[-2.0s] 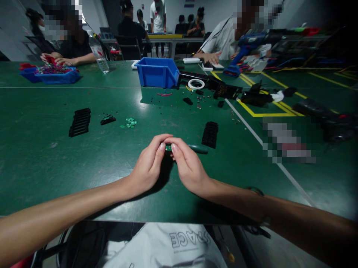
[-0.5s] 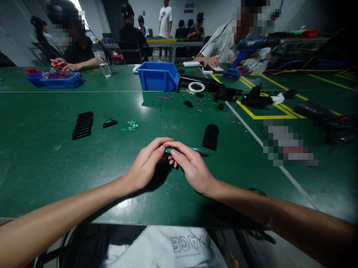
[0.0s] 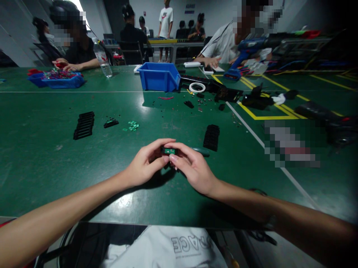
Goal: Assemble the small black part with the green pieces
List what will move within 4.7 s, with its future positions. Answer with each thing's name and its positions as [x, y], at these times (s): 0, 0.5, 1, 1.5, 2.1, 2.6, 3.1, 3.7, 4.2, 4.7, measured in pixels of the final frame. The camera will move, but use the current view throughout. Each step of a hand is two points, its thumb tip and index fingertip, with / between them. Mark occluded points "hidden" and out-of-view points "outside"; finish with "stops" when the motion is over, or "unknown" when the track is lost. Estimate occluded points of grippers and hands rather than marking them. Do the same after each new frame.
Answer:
left hand: [170, 158]/[177, 142] [168, 159]/[177, 142] [167, 157]/[174, 145] [167, 157]/[172, 147] [167, 157]/[170, 149] [166, 156]/[170, 151] [169, 154]/[169, 149] [169, 156]/[167, 152] stops
right hand: [171, 156]/[164, 148] [171, 156]/[166, 149] [171, 152]/[170, 148] [174, 148]/[171, 146] [173, 152]/[173, 151] [172, 152]/[173, 154] [174, 149]/[174, 152] stops

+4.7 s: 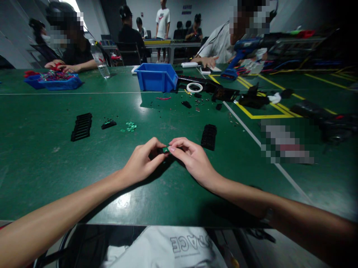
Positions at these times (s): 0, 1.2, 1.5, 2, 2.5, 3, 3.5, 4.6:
left hand: [167, 155]/[164, 152] [164, 155]/[164, 149] [164, 154]/[163, 149] [164, 154]/[164, 150] [166, 155]/[164, 151] [165, 155]/[164, 151] [166, 155]/[164, 151] [164, 146]/[165, 151]

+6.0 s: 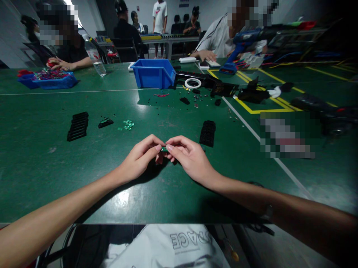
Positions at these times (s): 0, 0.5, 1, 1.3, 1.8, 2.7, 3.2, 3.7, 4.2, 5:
small black part with green pieces: [164, 150] [164, 149] [164, 152] [164, 153] [164, 152] [164, 152] [166, 152] [171, 137] [171, 141] [172, 144]
left hand: [161, 147]/[164, 149] [162, 150]/[169, 148] [163, 154]/[169, 151] [164, 155]/[171, 152] [162, 150]/[170, 150] [162, 150]/[168, 152] [162, 151]/[171, 150] [169, 132]/[175, 137] [170, 136]/[171, 144] [169, 140]/[172, 145]
right hand: [166, 147]/[166, 146] [166, 147]/[167, 146] [167, 149]/[168, 147] [167, 150]/[166, 147] [167, 150]/[166, 146] [169, 150]/[164, 148] [170, 148]/[165, 146] [173, 133]/[169, 132] [175, 136]/[170, 138] [176, 141]/[164, 140]

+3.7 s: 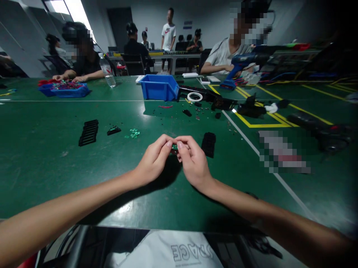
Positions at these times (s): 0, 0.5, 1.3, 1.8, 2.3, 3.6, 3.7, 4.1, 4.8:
left hand: [173, 144]/[178, 148] [174, 147]/[174, 154] [173, 151]/[175, 154] [172, 151]/[174, 155] [177, 160]/[174, 155] [177, 157]/[176, 152] stops
right hand: [177, 144]/[173, 143] [178, 147]/[173, 148] [179, 152]/[168, 150] stops

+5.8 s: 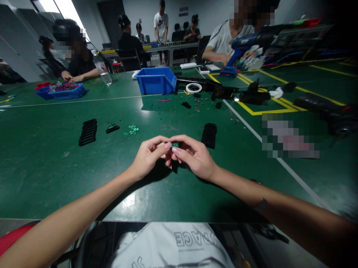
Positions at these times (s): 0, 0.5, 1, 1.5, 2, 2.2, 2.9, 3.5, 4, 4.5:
small black part with green pieces: [175, 145] [173, 148] [172, 155] [171, 153] [175, 147] stops
left hand: [171, 145]/[174, 147] [170, 149]/[174, 148] [171, 158]/[173, 154] [168, 155]/[173, 154] [172, 141]/[172, 151] [173, 141]/[173, 155] [170, 141]/[174, 156] [170, 143]/[170, 154] stops
right hand: [173, 150]/[168, 143] [173, 153]/[162, 144] [173, 159]/[160, 153] [172, 157]/[160, 150] [173, 151]/[163, 147] [174, 151]/[164, 144] [173, 150]/[164, 139] stops

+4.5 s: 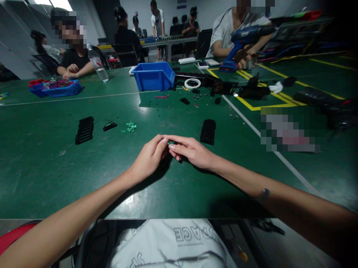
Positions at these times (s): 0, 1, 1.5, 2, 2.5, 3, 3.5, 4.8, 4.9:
right hand: [170, 147]/[160, 137] [169, 146]/[160, 137] [169, 146]/[160, 137] [169, 146]/[159, 138] [170, 145]/[160, 136] [173, 146]/[161, 136] [175, 135]/[161, 136] [173, 141]/[161, 135] [173, 141]/[161, 136]

